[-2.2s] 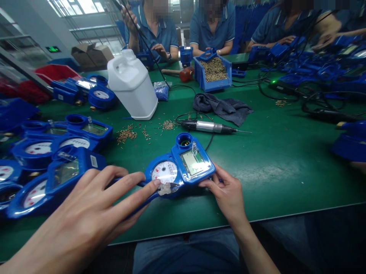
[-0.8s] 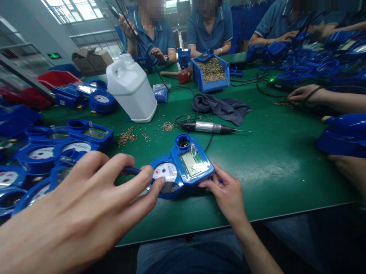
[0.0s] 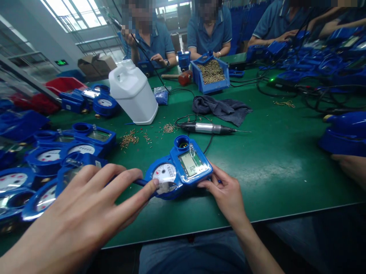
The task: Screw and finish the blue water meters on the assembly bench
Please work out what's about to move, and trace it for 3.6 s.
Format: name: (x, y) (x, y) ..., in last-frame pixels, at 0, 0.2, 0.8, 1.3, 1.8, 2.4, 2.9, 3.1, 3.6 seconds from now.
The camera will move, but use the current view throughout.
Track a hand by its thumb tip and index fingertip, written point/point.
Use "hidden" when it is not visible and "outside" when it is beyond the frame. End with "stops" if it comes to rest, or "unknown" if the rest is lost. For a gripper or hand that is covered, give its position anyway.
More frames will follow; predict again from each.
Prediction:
blue water meter: (179, 170) (180, 170) (184, 169) (181, 170) (185, 179) (179, 182) (190, 179) (194, 179) (194, 177)
blue-handled cutting pliers: (143, 185) (137, 180) (153, 158) (150, 161) (150, 161) (150, 161) (150, 161) (150, 161) (154, 160)
left hand: (134, 201)/(158, 181) (141, 190)/(143, 166) (151, 163)/(151, 152) (147, 177)/(158, 163) (187, 206)/(170, 185) (197, 205)/(168, 183) (178, 212)/(169, 190) (153, 181)/(141, 158) (154, 169)/(151, 155)
right hand: (198, 181)/(203, 159) (198, 181)/(203, 159) (199, 179)/(205, 163) (200, 174)/(207, 161) (206, 178)/(206, 183) (188, 191)/(203, 200) (204, 176)/(208, 186) (210, 178)/(212, 164) (221, 143)/(215, 135)

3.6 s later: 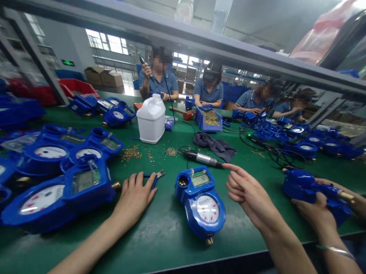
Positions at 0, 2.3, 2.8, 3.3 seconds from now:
right hand: (230, 171)/(223, 166) (4, 144)/(7, 140) outside (65, 77)/(53, 92)

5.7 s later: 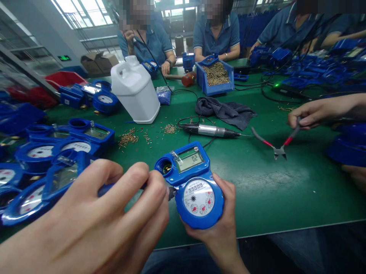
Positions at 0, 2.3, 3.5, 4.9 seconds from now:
blue-handled cutting pliers: (140, 192) hidden (156, 156) (156, 156)
red-and-black-handled cutting pliers: (277, 145) (273, 151) outside (148, 193)
right hand: (187, 214)/(215, 176) (265, 159)/(273, 148) unknown

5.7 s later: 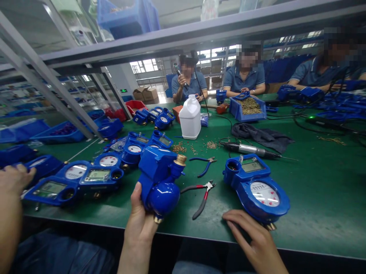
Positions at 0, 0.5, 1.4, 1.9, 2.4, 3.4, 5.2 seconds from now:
blue water meter: (256, 185) (256, 185) (256, 185) (257, 185) (256, 194) stops
red-and-black-handled cutting pliers: (200, 194) (200, 194) (200, 194) (200, 194) (200, 194) (209, 189) hidden
blue water meter: (158, 180) (171, 179) hidden hidden (150, 173) stops
left hand: (140, 181)/(150, 175) (156, 179)/(176, 175) unknown
right hand: (232, 224)/(224, 219) (233, 229)/(226, 221) (290, 235)/(283, 224) (272, 180)/(258, 168) (275, 192)/(276, 182) (269, 195)/(271, 179) (270, 189)/(270, 178)

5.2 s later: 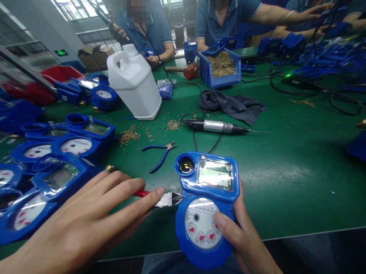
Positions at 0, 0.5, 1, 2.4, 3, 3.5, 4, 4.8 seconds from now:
blue water meter: (207, 201) (207, 201) (206, 202) (215, 203) (214, 203) (213, 203) (212, 204) (204, 205)
red-and-black-handled cutting pliers: hidden hidden hidden hidden (154, 211) (153, 211) (137, 208) (140, 194)
right hand: (218, 204)/(231, 166) (218, 203)/(231, 166) (220, 206)/(231, 167) (234, 208)/(232, 164) (231, 207)/(230, 167) (232, 210)/(230, 163) (231, 208)/(232, 166) (227, 220)/(228, 152)

